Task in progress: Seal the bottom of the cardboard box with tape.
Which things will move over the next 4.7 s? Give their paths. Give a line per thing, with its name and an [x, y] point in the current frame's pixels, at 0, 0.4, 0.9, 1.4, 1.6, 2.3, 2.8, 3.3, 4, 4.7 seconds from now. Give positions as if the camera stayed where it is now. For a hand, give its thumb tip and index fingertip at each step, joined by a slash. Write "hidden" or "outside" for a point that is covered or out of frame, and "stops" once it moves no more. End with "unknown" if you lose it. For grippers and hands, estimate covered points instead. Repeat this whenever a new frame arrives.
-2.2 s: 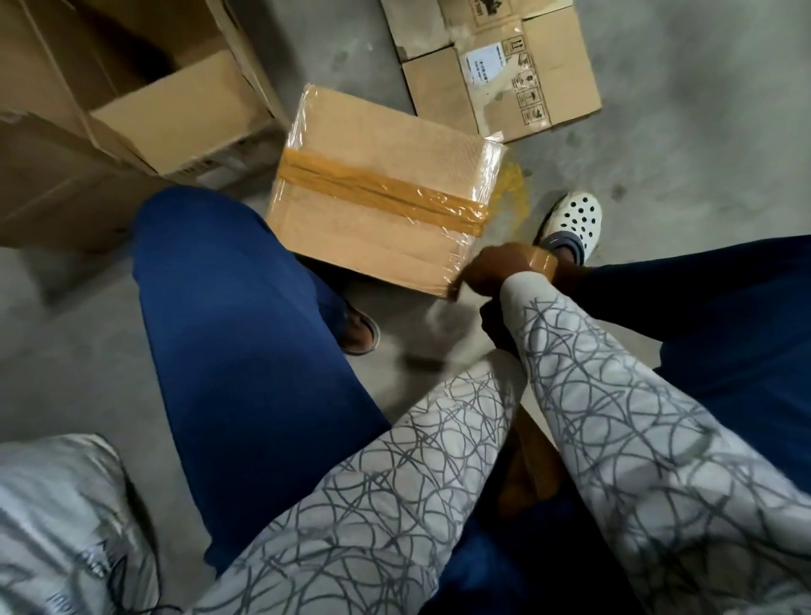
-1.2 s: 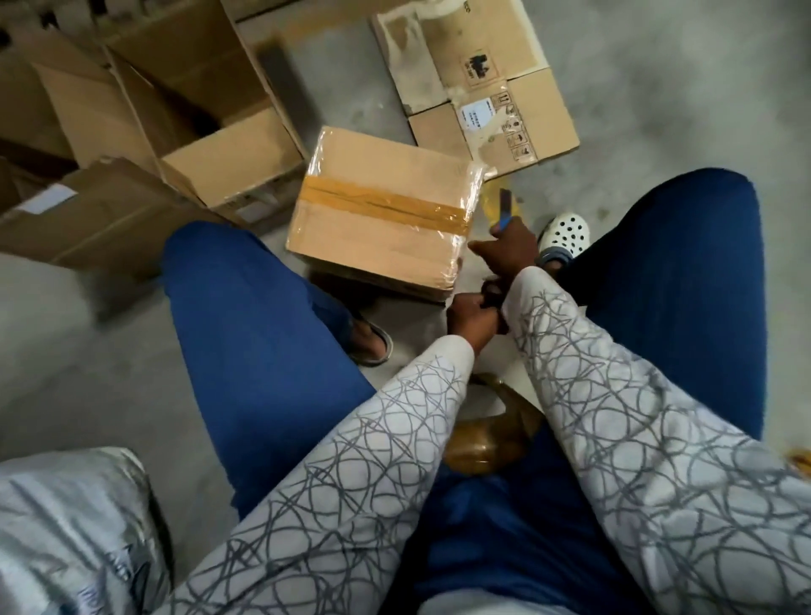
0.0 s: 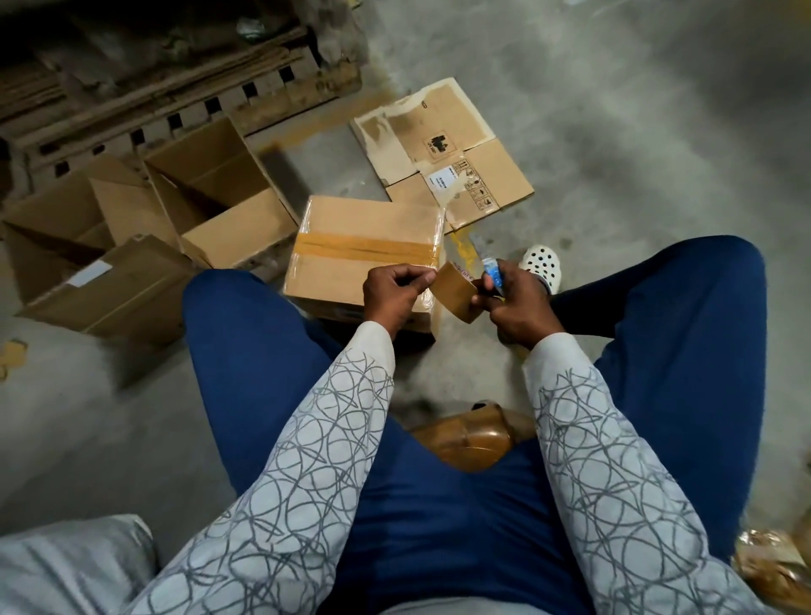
brown packing tape roll: [456, 292] [454, 283] [461, 266] [463, 275] [464, 275] [460, 273] [444, 292] [457, 300] [439, 317] [434, 285]
blue utility knife: [492, 271] [486, 269] [496, 263] [501, 268] [501, 269] [495, 267] [466, 284] [482, 281] [470, 292] [463, 280]
left hand: [432, 279]/[429, 273] [426, 272]/[428, 269] [435, 268]/[432, 260] [433, 274]/[434, 268] [433, 278]/[433, 274] [431, 270]/[429, 265] [417, 293]/[417, 280] [444, 280]/[437, 276] [428, 270]/[427, 272] [443, 204]/[439, 203]
right hand: [478, 302]/[484, 290] [479, 299]/[476, 276] [494, 292]/[480, 267] [496, 294]/[481, 278] [496, 293]/[480, 277] [493, 295]/[477, 271] [472, 308]/[457, 295] [477, 306]/[469, 295] [427, 305]/[456, 314] [433, 271]/[444, 287]

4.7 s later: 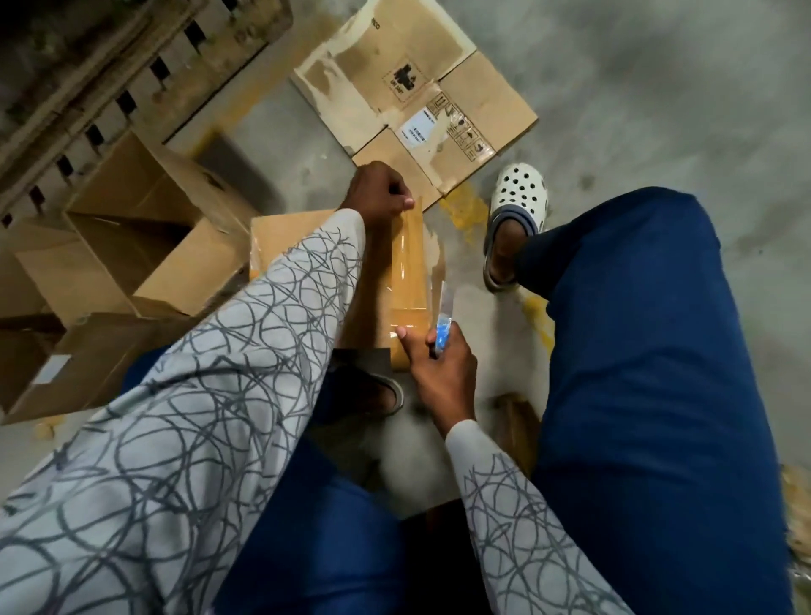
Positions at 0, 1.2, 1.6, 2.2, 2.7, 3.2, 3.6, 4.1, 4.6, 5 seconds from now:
brown packing tape roll: [408, 340] [419, 327] [417, 381] [402, 400] [408, 406] [411, 408] [402, 387] [404, 384] [405, 397] [396, 401]
blue utility knife: [444, 325] [451, 315] [456, 364] [444, 381] [439, 375] [441, 378] [434, 367] [437, 363] [439, 373] [427, 367]
left hand: [409, 203]/[404, 200] [414, 207]/[424, 192] [409, 207]/[421, 192] [413, 210]/[422, 198] [411, 299]/[410, 258] [405, 306]/[400, 269] [387, 219]/[379, 207] [398, 228]/[367, 201] [404, 332]/[358, 296] [390, 388]/[391, 392]
right hand: [402, 327]/[423, 334] [417, 319]/[434, 327] [423, 364]/[438, 378] [417, 380]/[428, 393] [412, 381]/[428, 386] [414, 387]/[429, 394] [409, 374]/[421, 382] [411, 369]/[421, 379] [413, 382]/[423, 385] [403, 387]/[404, 386]

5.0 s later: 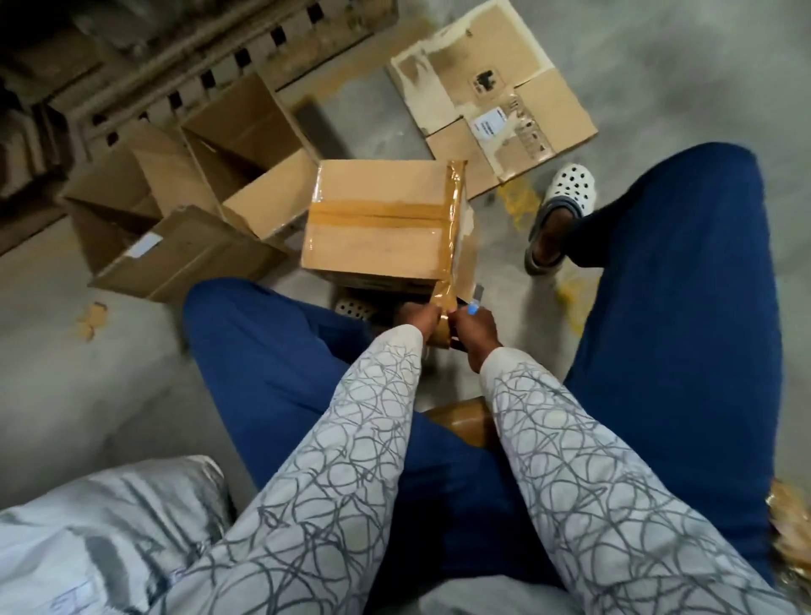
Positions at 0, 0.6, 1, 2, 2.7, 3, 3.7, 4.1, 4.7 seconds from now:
taped cardboard box: [385, 222] [385, 222] [385, 222] [385, 222] [385, 222] [385, 222] [385, 222] [385, 222] [422, 228]
brown packing tape roll: [441, 325] [439, 327] [442, 328] [470, 311] [482, 331] [487, 316] [474, 299] [472, 294] [455, 292]
blue utility knife: [474, 302] [486, 278] [435, 280] [491, 253] [484, 276] [492, 270] [492, 261] [489, 257] [476, 254]
left hand: [442, 306]/[438, 315] [441, 300]/[426, 303] [439, 316]/[440, 328] [472, 320]/[469, 301] [487, 329]/[472, 316] [455, 306]/[459, 289] [438, 287]/[435, 271] [446, 298]/[444, 273] [388, 268]/[354, 280]
right hand: [449, 314]/[448, 317] [492, 293]/[491, 299] [456, 302]/[456, 290] [489, 289]/[499, 275] [491, 313]/[492, 296] [503, 307]/[500, 291] [491, 288]/[489, 278] [488, 281]/[484, 278] [476, 285]/[476, 278]

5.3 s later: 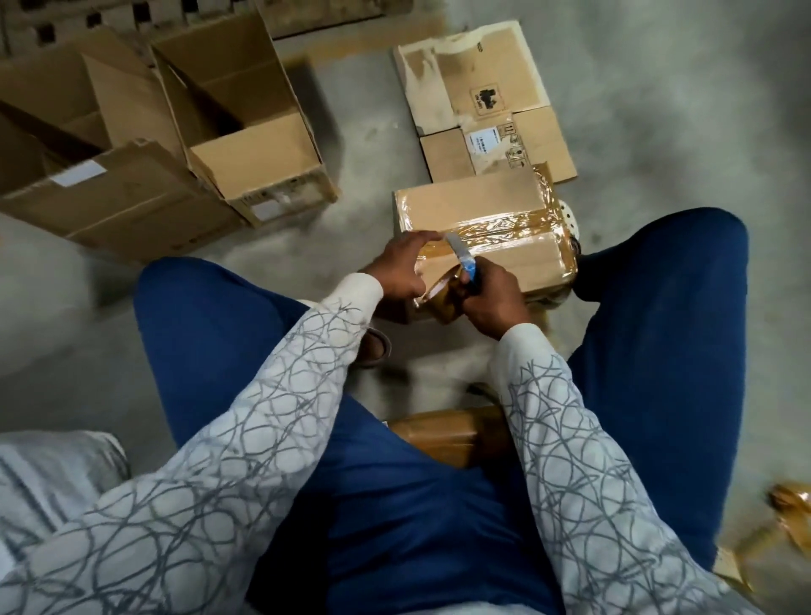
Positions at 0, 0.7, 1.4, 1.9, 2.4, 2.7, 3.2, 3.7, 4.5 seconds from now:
brown packing tape roll: [441, 295] [432, 309] [426, 320] [419, 313] [423, 307] [422, 307] [417, 316] stops
blue utility knife: [464, 257] [509, 241] [455, 297] [445, 299] [449, 285] [448, 287] [444, 296] [441, 296] [439, 305]
left hand: [426, 294]/[435, 245] [452, 268]/[435, 282] [396, 231]/[391, 233] [392, 192]/[389, 192] [400, 187]/[394, 190] [389, 179]/[387, 202] [409, 238]/[406, 209] [406, 207]/[400, 187] [403, 236]/[406, 201]
right hand: [462, 292]/[461, 279] [458, 276]/[489, 259] [417, 312]/[442, 317] [411, 314]/[437, 322] [416, 300]/[440, 307] [422, 297]/[439, 305] [419, 309]/[432, 313] [415, 315]/[428, 315] [413, 328]/[427, 322]

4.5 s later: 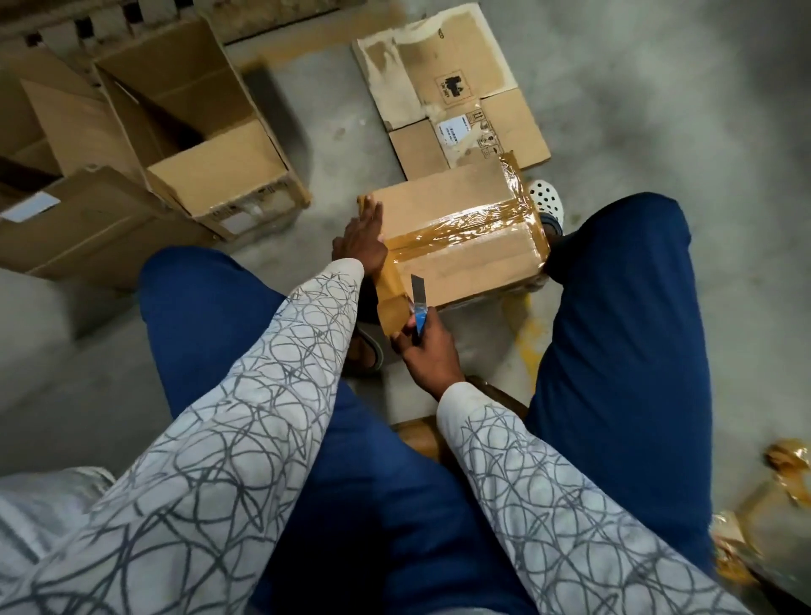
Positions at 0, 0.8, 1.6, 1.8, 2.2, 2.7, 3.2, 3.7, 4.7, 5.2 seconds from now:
brown packing tape roll: [395, 317] [418, 349] [417, 350] [394, 343] [374, 341] [355, 344] [355, 353] [362, 357] [437, 354] [426, 339]
blue utility knife: [419, 308] [436, 335] [408, 284] [383, 284] [371, 245] [348, 269] [344, 313] [396, 334] [471, 304] [461, 291]
left hand: [378, 240]/[377, 203] [371, 232]/[378, 202] [415, 342]/[420, 347] [390, 340]/[391, 345] [384, 342]/[382, 339] [349, 323]/[353, 337] [352, 346]/[360, 354] [352, 360]/[357, 369] [369, 311]/[367, 279] [383, 306]/[379, 263]
right hand: [395, 335]/[409, 328] [429, 354]/[437, 352] [420, 309]/[423, 292] [413, 309]/[396, 275] [383, 283]/[391, 255] [365, 298]/[368, 269] [366, 310]/[354, 297] [414, 337]/[411, 331] [429, 325]/[453, 318] [418, 310]/[444, 304]

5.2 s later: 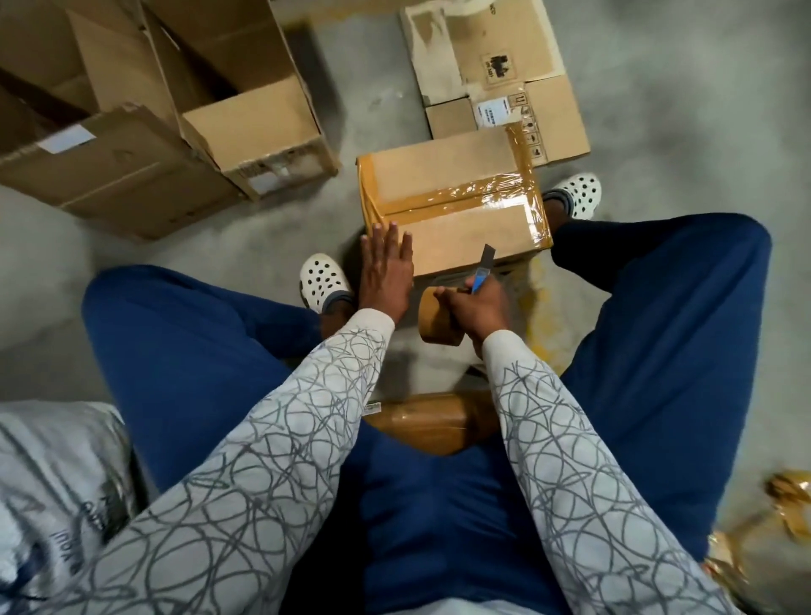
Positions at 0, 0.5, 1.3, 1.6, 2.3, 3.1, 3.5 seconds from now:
taped cardboard box: [454, 203] [454, 203] [454, 203] [454, 203] [443, 200] [454, 199] [438, 242]
brown packing tape roll: [440, 316] [443, 314] [416, 270] [384, 256] [379, 288] [328, 261] [337, 266]
blue utility knife: [482, 271] [485, 273] [450, 240] [456, 196] [546, 182] [598, 156] hidden
left hand: [400, 280]/[400, 235] [387, 290]/[384, 233] [391, 228]/[407, 245] [353, 227]/[362, 235] [393, 258]/[382, 260] [327, 219]/[330, 194] [348, 211]/[362, 189]
right hand: [436, 286]/[461, 283] [441, 286]/[463, 286] [423, 278]/[438, 261] [428, 228]/[452, 225] [495, 199]/[529, 211] [564, 160]/[551, 169] [530, 219]/[523, 248]

